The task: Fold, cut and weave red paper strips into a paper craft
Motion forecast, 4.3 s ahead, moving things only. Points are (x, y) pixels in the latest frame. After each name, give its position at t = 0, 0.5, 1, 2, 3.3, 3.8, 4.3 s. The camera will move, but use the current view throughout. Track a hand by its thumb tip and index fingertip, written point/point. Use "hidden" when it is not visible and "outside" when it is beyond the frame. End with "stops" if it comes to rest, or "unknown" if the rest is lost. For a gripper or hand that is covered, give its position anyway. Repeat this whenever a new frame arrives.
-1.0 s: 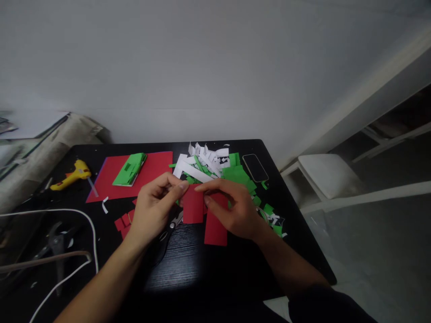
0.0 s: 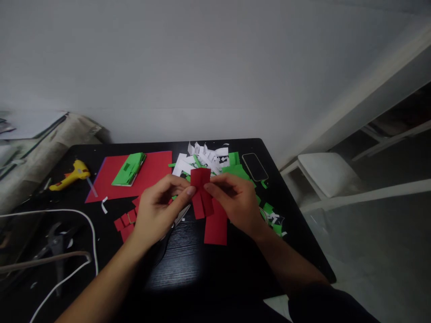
left hand: (194, 189)/(191, 191) (195, 189)/(191, 190) (193, 188)/(189, 191) (193, 188)/(187, 191) (193, 188)/(190, 187) (195, 191)/(190, 189) (190, 186)/(193, 181)

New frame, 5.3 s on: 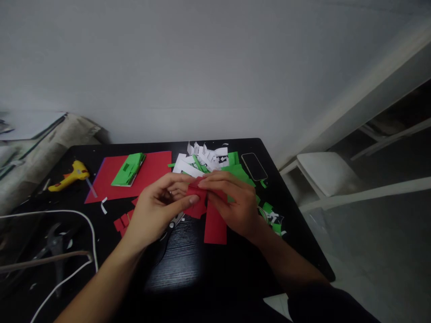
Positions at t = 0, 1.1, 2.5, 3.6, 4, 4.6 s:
small folded red paper strip: (196, 196) (199, 197) (197, 186) (198, 182) (198, 197) (197, 199)
left hand: (197, 197)/(196, 181) (193, 192)/(196, 185) (188, 188)/(192, 183) (191, 189)/(191, 180) (193, 186)/(193, 180) (197, 191)/(195, 181)
right hand: (207, 189)/(197, 189) (209, 193)/(199, 190) (205, 186)/(204, 177) (206, 184)/(203, 175) (207, 188)/(198, 184) (205, 192)/(197, 190)

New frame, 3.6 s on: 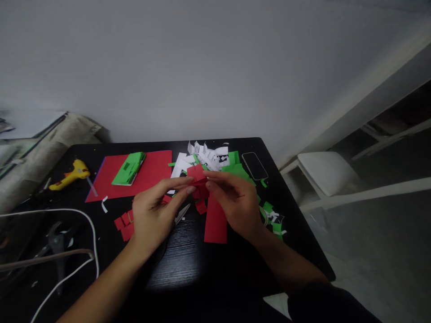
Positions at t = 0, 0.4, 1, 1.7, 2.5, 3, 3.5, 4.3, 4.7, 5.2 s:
small folded red paper strip: (198, 181) (198, 196) (198, 198) (197, 195) (201, 192) (199, 198) stops
left hand: (191, 188)/(191, 179) (193, 185)/(194, 179) (198, 190)/(195, 180) (196, 188)/(192, 188) (196, 190)/(195, 188) (195, 190)/(193, 189) (195, 191)/(194, 191) stops
right hand: (207, 183)/(203, 174) (207, 188)/(199, 183) (205, 191)/(198, 189) (204, 190)/(196, 186) (203, 187)/(200, 183) (207, 192)/(201, 184) (208, 192)/(203, 186) (202, 193)/(202, 188) stops

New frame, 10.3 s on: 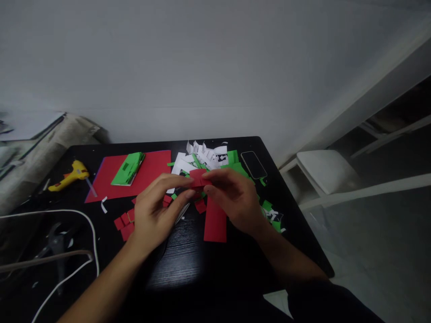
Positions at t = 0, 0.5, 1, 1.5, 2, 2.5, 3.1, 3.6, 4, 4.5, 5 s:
small folded red paper strip: (198, 182) (200, 186) (203, 183) (210, 180) (202, 182) (200, 182) (199, 185) (195, 181) (195, 178) (195, 181) (195, 186)
left hand: (191, 191)/(191, 182) (192, 190)/(181, 183) (193, 192)/(190, 177) (195, 192)/(192, 177) (194, 190)/(191, 177) (192, 187)/(192, 174) (190, 191)/(193, 184) (188, 191)/(192, 188) (191, 191)/(191, 190) (197, 193)/(195, 195) (193, 192)/(190, 181)
right hand: (204, 188)/(204, 179) (201, 194)/(219, 174) (208, 183)/(219, 168) (218, 173)/(219, 168) (205, 184)/(206, 171) (202, 186)/(200, 181) (207, 185)/(200, 186) (198, 200)/(199, 186) (198, 192)/(203, 186) (200, 190)/(200, 179) (201, 188)/(199, 181)

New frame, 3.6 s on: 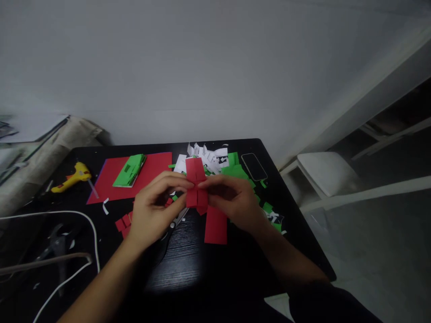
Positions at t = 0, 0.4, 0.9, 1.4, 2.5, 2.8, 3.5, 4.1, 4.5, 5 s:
small folded red paper strip: (196, 183) (196, 180) (196, 183) (196, 188) (198, 192) stops
left hand: (189, 192)/(193, 189) (192, 192)/(193, 192) (198, 194)/(196, 196) (195, 194)/(191, 182) (191, 192)/(191, 188) (190, 193)/(191, 189) (188, 189)/(187, 186) (187, 185)/(185, 182) (187, 183)/(184, 182) (187, 191)/(190, 180)
right hand: (200, 201)/(200, 188) (199, 194)/(204, 187) (201, 191)/(201, 180) (202, 190)/(200, 182) (199, 194)/(201, 183) (198, 195)/(201, 186) (202, 191)/(202, 185) (206, 192)/(200, 181) (204, 193)/(199, 180) (205, 190)/(203, 180)

